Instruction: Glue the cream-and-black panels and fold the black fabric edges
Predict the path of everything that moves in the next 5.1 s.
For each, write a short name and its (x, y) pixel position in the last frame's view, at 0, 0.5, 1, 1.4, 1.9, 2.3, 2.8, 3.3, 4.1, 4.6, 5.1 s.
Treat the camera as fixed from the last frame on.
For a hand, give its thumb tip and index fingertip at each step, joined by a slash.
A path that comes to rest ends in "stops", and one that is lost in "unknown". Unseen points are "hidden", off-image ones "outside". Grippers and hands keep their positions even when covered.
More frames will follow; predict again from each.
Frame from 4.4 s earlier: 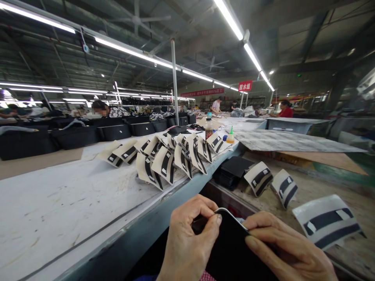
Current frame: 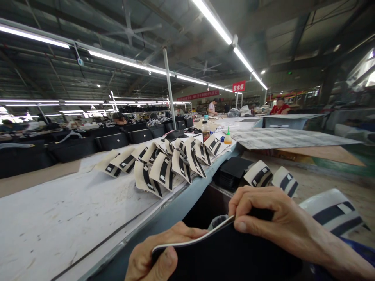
cream-and-black panel: (226, 251) (230, 251) (229, 243) (233, 242) (230, 230) (223, 216) (225, 215) (231, 235) (235, 238) (241, 243) (243, 244)
right hand: (231, 219)/(244, 233) (228, 216)/(240, 228) (225, 208)/(235, 218) (222, 219)/(234, 227) (216, 213)/(220, 216) (215, 206)/(213, 209) (225, 223)/(212, 219) (237, 260)/(227, 239) (231, 217)/(240, 216) (231, 220)/(233, 218) (227, 224)/(228, 220)

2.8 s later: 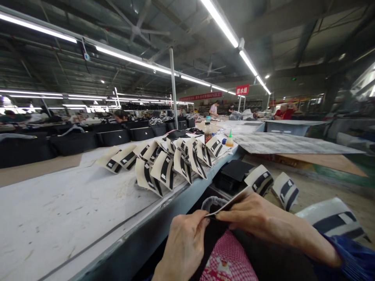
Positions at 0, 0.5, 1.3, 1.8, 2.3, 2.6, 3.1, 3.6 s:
cream-and-black panel: (227, 219) (234, 239) (239, 243) (246, 248) (247, 249) (247, 251) (248, 254) (252, 253)
left hand: (205, 217)/(214, 229) (217, 233)/(224, 254) (217, 253)/(231, 239) unknown
right hand: (228, 226)/(215, 222) (241, 265)/(231, 243) (236, 220)/(245, 221) (235, 224)/(238, 222) (231, 227)/(232, 224) (229, 230)/(229, 228) (229, 235)/(228, 232) (232, 236)/(231, 233)

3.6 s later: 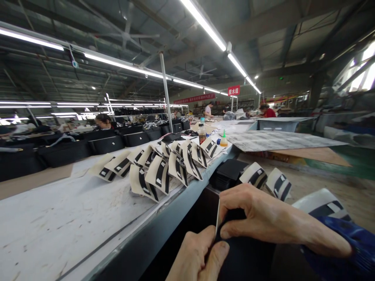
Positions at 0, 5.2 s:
cream-and-black panel: (241, 250) (229, 248)
right hand: (222, 235)/(222, 232) (209, 226)/(217, 238)

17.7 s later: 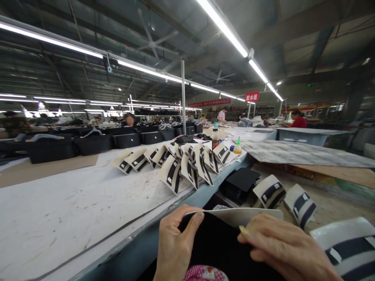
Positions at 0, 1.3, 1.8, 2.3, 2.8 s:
cream-and-black panel: (226, 238) (235, 257) (241, 253) (248, 252) (239, 237)
right hand: (246, 244)/(234, 227) (242, 228)/(252, 239) (239, 218)/(247, 231) (234, 219)/(240, 235) (227, 214)/(228, 225)

